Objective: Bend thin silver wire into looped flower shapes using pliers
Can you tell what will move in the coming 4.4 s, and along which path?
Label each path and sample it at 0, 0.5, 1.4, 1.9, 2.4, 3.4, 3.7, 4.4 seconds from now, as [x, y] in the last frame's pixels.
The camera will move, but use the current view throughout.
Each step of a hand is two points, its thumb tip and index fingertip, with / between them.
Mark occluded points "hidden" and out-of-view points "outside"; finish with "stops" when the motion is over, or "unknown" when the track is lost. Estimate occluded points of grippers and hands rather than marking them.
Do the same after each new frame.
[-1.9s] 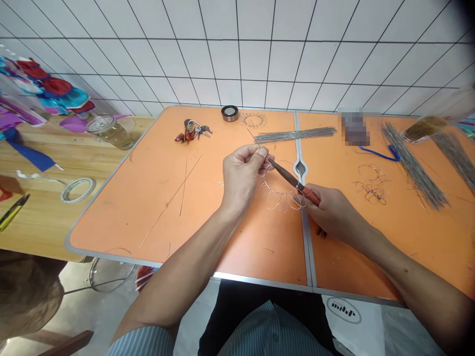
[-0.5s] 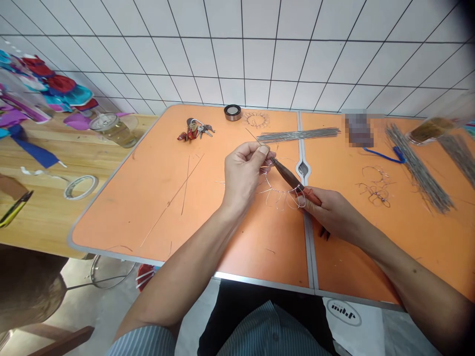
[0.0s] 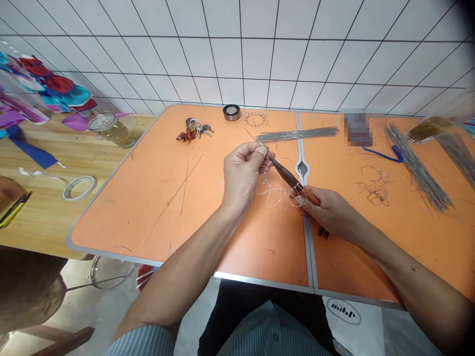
looped silver wire flower: [283, 184] [282, 183] [282, 182] [282, 181] [282, 182] [283, 186] [289, 196] [289, 204]
red-handled long-nose pliers: [299, 187] [298, 187] [297, 187] [297, 188] [298, 189] [330, 173] [392, 203] [392, 203]
left hand: [269, 144]/[268, 152] [269, 143]/[267, 153] [266, 145]/[266, 154] [266, 144]/[265, 155] [267, 145]/[266, 155] [274, 149]/[271, 156] [286, 159]/[283, 166] [291, 166]/[288, 167]
right hand: [293, 195]/[310, 209] [292, 194]/[308, 209] [292, 194]/[308, 208] [291, 195]/[301, 208] [291, 197]/[311, 209] [328, 172]/[328, 168] [292, 173]/[292, 179] [294, 179]/[296, 186]

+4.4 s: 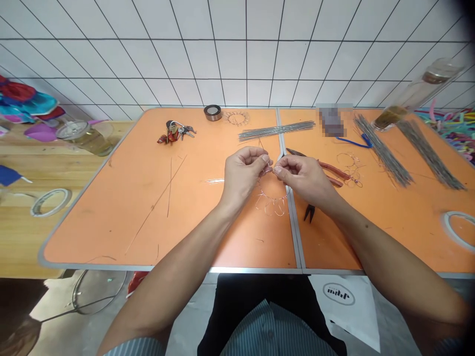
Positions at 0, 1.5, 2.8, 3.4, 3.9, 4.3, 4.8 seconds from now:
looped silver wire flower: [272, 192] [295, 196] [274, 199] [274, 204] [275, 202] stops
left hand: [271, 156]/[267, 157] [290, 175]/[283, 174] [279, 175]/[276, 187] [277, 183]/[279, 191] [279, 177]/[278, 185] [281, 176]/[278, 184] [287, 176]/[280, 181]
right hand: [274, 167]/[278, 175] [279, 158]/[288, 161] [296, 161]/[280, 164] [292, 164]/[287, 176] [287, 168]/[282, 175] [285, 170]/[281, 175] [285, 176]/[284, 174]

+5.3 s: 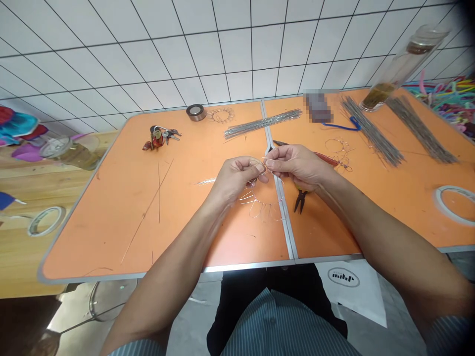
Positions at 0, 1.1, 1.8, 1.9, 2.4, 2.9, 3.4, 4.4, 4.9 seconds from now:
looped silver wire flower: [264, 196] [260, 190] [260, 189] [260, 189] [260, 192] [261, 187] [261, 185] [262, 193] [262, 194]
left hand: [271, 166]/[263, 174] [261, 154]/[256, 163] [261, 156]/[257, 166] [259, 156]/[256, 166] [261, 159]/[258, 167] [265, 162]/[259, 166] [260, 155]/[261, 162] [264, 170]/[260, 176] [264, 170]/[261, 176]

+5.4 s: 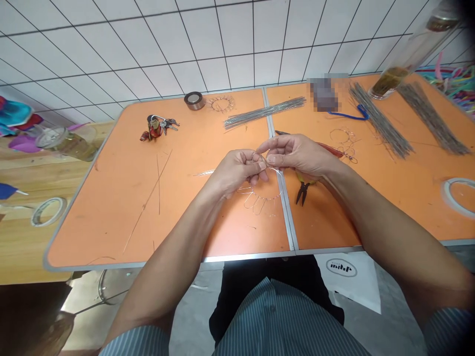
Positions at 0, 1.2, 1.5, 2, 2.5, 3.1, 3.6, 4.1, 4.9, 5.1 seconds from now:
left hand: [269, 168]/[263, 171] [266, 150]/[259, 155] [269, 149]/[262, 156] [265, 144]/[255, 153] [265, 150]/[257, 157] [260, 158]/[255, 162] [264, 162]/[257, 166] [268, 165]/[260, 168] [275, 170]/[261, 174] [275, 169]/[260, 174]
right hand: [263, 164]/[260, 152] [259, 162]/[266, 158] [257, 164]/[266, 160] [259, 166]/[262, 160] [260, 164]/[264, 163] [267, 158]/[265, 160] [267, 161]/[263, 158] [262, 168]/[266, 161] [263, 172]/[265, 166] [262, 170]/[264, 166]

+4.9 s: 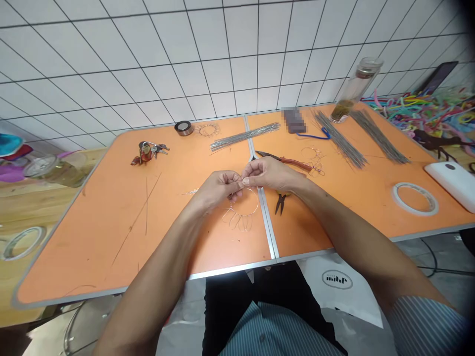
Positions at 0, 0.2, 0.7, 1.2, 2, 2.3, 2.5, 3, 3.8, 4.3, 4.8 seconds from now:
looped silver wire flower: [243, 208] [243, 206] [243, 205] [242, 206] [239, 196] [241, 201] [240, 200] [238, 191] [241, 197] stops
left hand: [252, 185]/[241, 189] [252, 184]/[240, 189] [249, 183]/[240, 187] [250, 184]/[240, 190] [244, 174]/[242, 178] [242, 172]/[239, 177] [240, 170]/[237, 175] [229, 161]/[228, 169] [243, 166]/[238, 175] [246, 173]/[239, 175] [244, 168]/[239, 173]
right hand: [241, 188]/[244, 182] [241, 186]/[243, 182] [238, 183]/[243, 179] [242, 185]/[247, 185] [238, 173]/[247, 178] [238, 174]/[246, 179] [238, 177]/[246, 180] [242, 177]/[245, 178] [240, 174]/[243, 176] [240, 174]/[245, 175] [234, 174]/[245, 175]

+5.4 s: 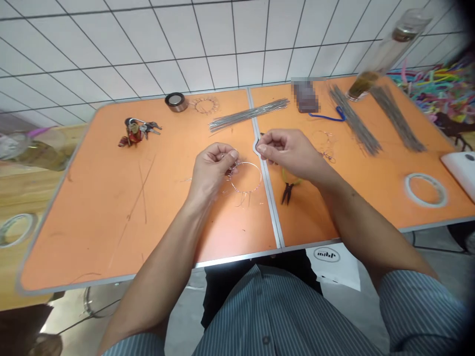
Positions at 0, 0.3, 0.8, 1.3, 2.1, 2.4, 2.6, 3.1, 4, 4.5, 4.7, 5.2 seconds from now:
small yellow-handled pliers: [289, 185] [290, 185] [301, 166] [265, 151] [266, 163] [262, 161] stops
left hand: [244, 151]/[235, 156] [242, 151]/[235, 155] [237, 147]/[229, 152] [234, 145]/[228, 151] [233, 146]/[227, 152] [233, 147]/[228, 152] [233, 146]/[228, 152] [236, 148]/[230, 153] [239, 153]/[232, 153] [241, 160]/[234, 156] stops
right hand: [255, 151]/[260, 154] [296, 173]/[291, 178] [298, 166]/[300, 170] [258, 145]/[261, 157] [256, 168]/[278, 175] [256, 165]/[274, 170] [255, 166]/[275, 169] [255, 166]/[277, 171] [254, 168]/[277, 170] stops

